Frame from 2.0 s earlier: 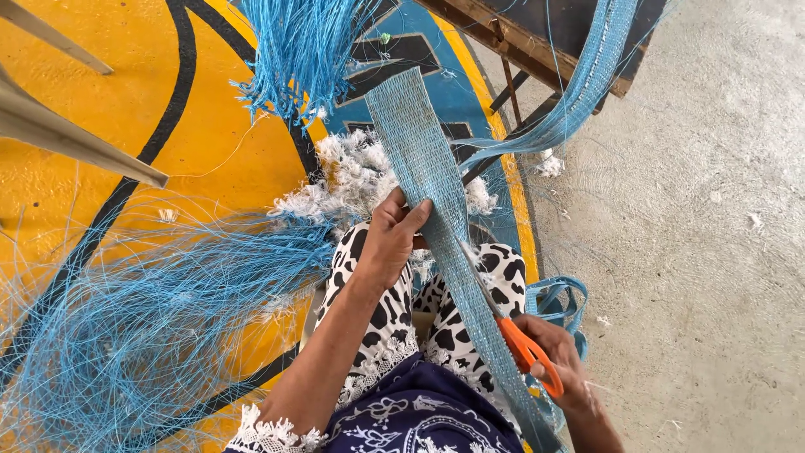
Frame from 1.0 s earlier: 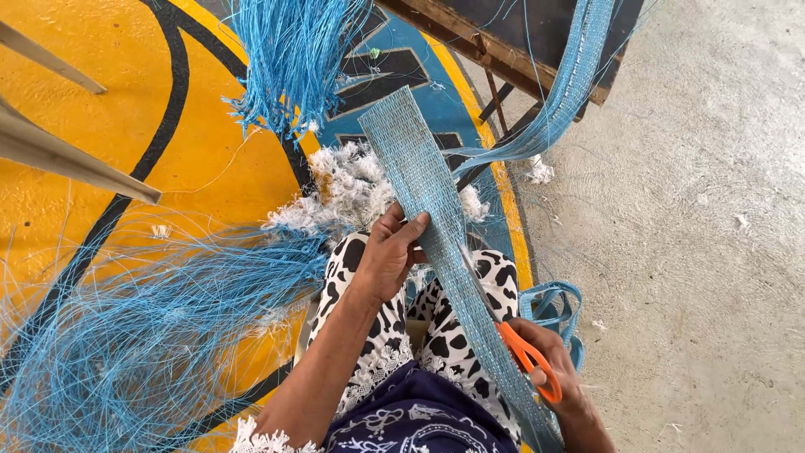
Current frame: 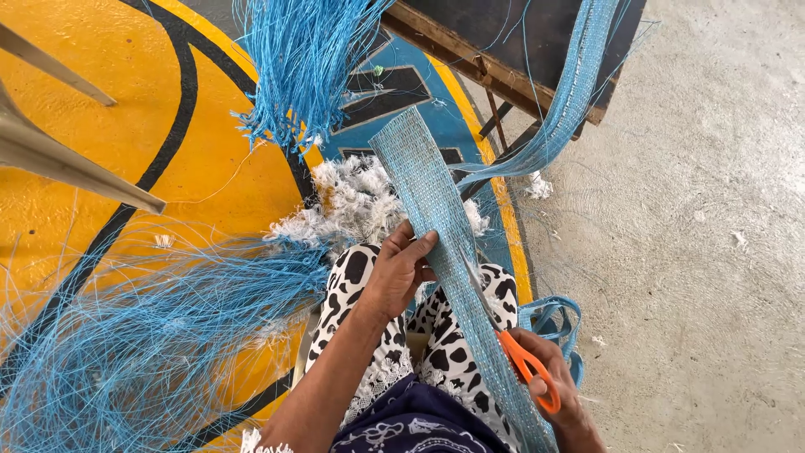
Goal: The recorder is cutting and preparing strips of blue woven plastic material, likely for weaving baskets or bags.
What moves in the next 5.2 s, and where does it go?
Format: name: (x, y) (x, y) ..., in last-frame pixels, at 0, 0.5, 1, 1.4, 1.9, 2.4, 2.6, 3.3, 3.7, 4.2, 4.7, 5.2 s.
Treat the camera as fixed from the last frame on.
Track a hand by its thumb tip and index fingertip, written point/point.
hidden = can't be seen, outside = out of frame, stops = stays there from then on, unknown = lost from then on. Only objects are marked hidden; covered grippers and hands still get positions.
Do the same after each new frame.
orange-handled scissors: (507, 340) (498, 337) (505, 335) (506, 337) (491, 335) (501, 341) (497, 340) (493, 339) (493, 339) (486, 344) (488, 340) (489, 335)
blue woven plastic strip: (459, 279) (457, 281) (461, 277) (461, 279) (457, 279) (453, 280) (447, 277) (451, 284) (454, 289) (445, 289) (446, 290) (452, 291)
left hand: (434, 235)/(440, 229) (434, 237)/(441, 232) (439, 234)/(446, 228) (437, 233)/(447, 229) (440, 237)/(447, 229) (438, 232)/(443, 229) (432, 232)/(437, 228) (435, 239)/(442, 231) (439, 245)/(446, 245) (431, 236)/(434, 232) (431, 238)/(439, 235) (437, 242)/(445, 245)
right hand: (538, 381)/(499, 351) (527, 378)/(498, 351) (541, 374)/(497, 343) (540, 379)/(506, 359) (490, 374)/(499, 353) (527, 374)/(498, 355) (512, 380)/(499, 359) (507, 380)/(496, 356) (504, 378)/(497, 354) (503, 381)/(490, 358) (507, 378)/(494, 366) (510, 373)/(500, 365)

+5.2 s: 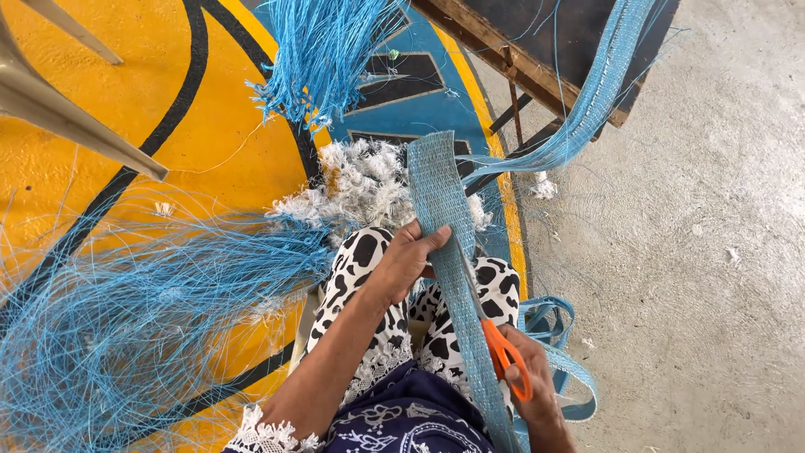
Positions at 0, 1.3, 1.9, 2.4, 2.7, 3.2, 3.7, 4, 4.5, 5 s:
orange-handled scissors: (489, 330) (496, 325) (496, 321) (493, 322) (492, 320) (492, 319) stops
blue woven plastic strip: (457, 283) (473, 291) stops
left hand: (446, 232)/(454, 236) (462, 246)/(469, 233) (461, 254)/(465, 230) (457, 243)/(458, 245) (455, 241)/(458, 242) (460, 247)/(464, 243) (461, 251)/(466, 248) (462, 254)/(467, 248) (455, 239)/(456, 242) (459, 242)/(462, 242)
right hand: (509, 368)/(496, 361) (511, 363)/(491, 347) (504, 357)/(496, 347) (512, 354)/(490, 345) (501, 354)/(489, 340) (498, 357)/(486, 338) (504, 355)/(493, 349) (496, 348)/(492, 337) (504, 351)/(485, 335) (498, 352)/(486, 328)

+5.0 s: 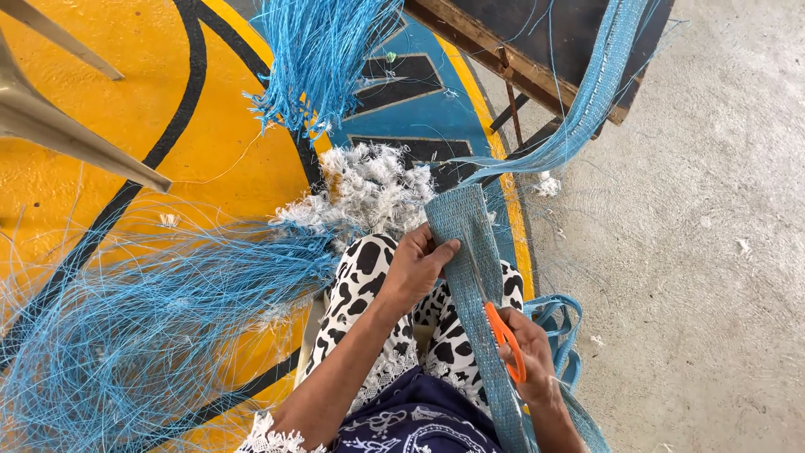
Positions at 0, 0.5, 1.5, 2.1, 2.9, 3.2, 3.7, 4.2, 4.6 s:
orange-handled scissors: (492, 312) (491, 308) (491, 308) (494, 307) (482, 297) (473, 289) (470, 283) (461, 279) (448, 271)
blue woven plastic strip: (470, 297) (472, 301) (472, 306) (475, 310) (467, 317) (463, 323) stops
left hand: (456, 242)/(459, 241) (457, 247)/(462, 245) (454, 240)/(460, 241) (458, 242)/(465, 241) (446, 249)/(454, 253) (427, 250)/(420, 234) (425, 249)/(447, 232) (415, 252)/(439, 237) (403, 249)/(425, 241)
right hand: (500, 351)/(488, 327) (496, 344)/(490, 327) (499, 346)/(489, 325) (510, 351)/(491, 316) (495, 330)/(480, 312) (496, 311)/(464, 299) (485, 301)/(452, 299) (476, 298)/(444, 296) (456, 289)/(441, 293)

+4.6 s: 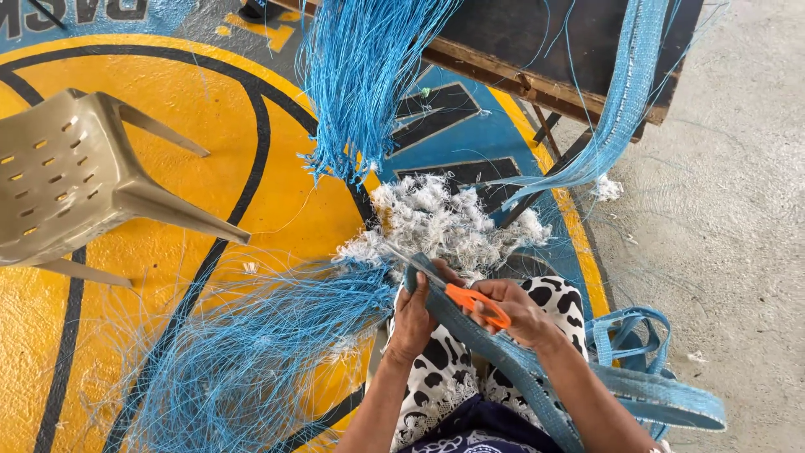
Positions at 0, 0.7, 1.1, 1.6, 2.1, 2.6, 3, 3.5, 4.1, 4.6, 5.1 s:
orange-handled scissors: (454, 292) (577, 189) (572, 53) (531, 25) (570, 50) stops
blue woven plastic strip: (484, 342) (487, 352) (494, 358) (476, 344) (512, 306) (530, 294) (634, 257) (589, 254) (627, 272) (702, 160) (596, 111)
left hand: (420, 274)/(444, 265) (397, 274)/(408, 282) (406, 275)/(415, 283) (401, 268)/(414, 278) (449, 213)/(467, 232) (580, 367)/(557, 225) (546, 270)/(552, 256) (475, 231)/(494, 202) (456, 293)/(464, 282) (468, 249)/(471, 233) (475, 232)/(478, 243)
right hand: (479, 308)/(471, 313) (567, 201)/(558, 199) (570, 87)/(577, 88) (519, 47)/(544, 39) (525, 360)/(503, 329) (585, 310)/(582, 301) (663, 297)/(674, 292) (659, 337)/(682, 314) outside outside outside

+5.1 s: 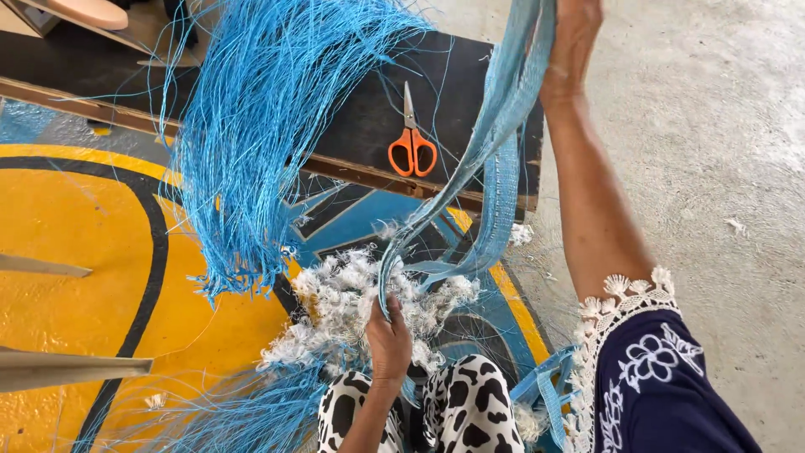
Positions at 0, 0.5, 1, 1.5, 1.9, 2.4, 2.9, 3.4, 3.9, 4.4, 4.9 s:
blue woven plastic strip: (468, 170) (466, 206) (436, 194) (393, 203) (392, 192) (417, 214) (392, 225) (485, 168) (634, 139) (524, 253) (421, 274)
narrow blue woven plastic strip: (501, 132) (492, 183) (512, 177) (490, 249) (499, 221) (529, 212) stops
left hand: (392, 298)/(399, 306) (418, 317)/(418, 319) (418, 305)/(419, 298) (396, 295)/(398, 291) (365, 277)/(361, 277) (388, 289)/(393, 277) (387, 290)/(384, 261) (416, 301)/(424, 285) (462, 252)/(470, 228) (536, 214)/(557, 200) (253, 169)/(259, 182)
right hand: outside (507, 130)/(514, 106) (499, 231)/(501, 233) (416, 264)/(417, 252) (428, 252)/(438, 247) (455, 249)/(464, 209) (432, 172)/(418, 192) (533, 65)/(501, 53) (727, 61)/(698, 50) (550, 323)/(543, 330) (567, 353)/(556, 347)

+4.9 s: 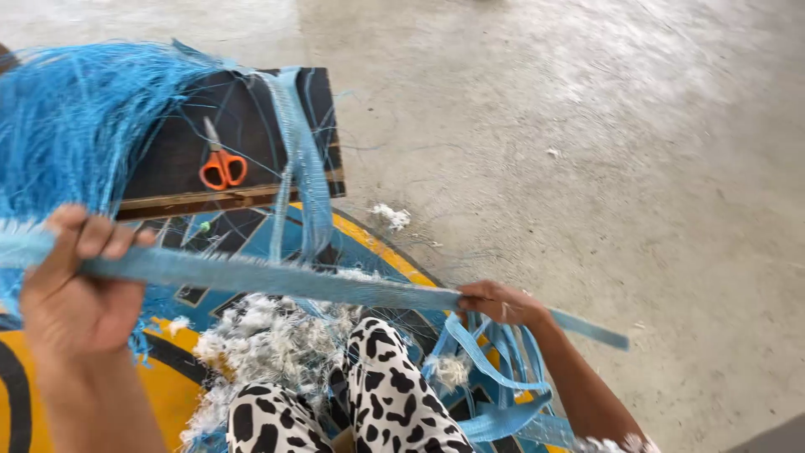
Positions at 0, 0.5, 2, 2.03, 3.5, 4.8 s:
blue woven plastic strip: (289, 281) (251, 330) (310, 354) (307, 353) (285, 434) (260, 350)
left hand: (65, 235)/(77, 246) (75, 372)/(74, 389) (221, 336)/(244, 341) (225, 334)/(247, 342) (246, 393)/(266, 407) (215, 319)/(252, 322)
right hand: (459, 303)/(454, 303) (403, 275)/(398, 268) (377, 344)/(354, 316) (371, 344)/(352, 318) (416, 274)/(416, 279) (278, 262)/(270, 292)

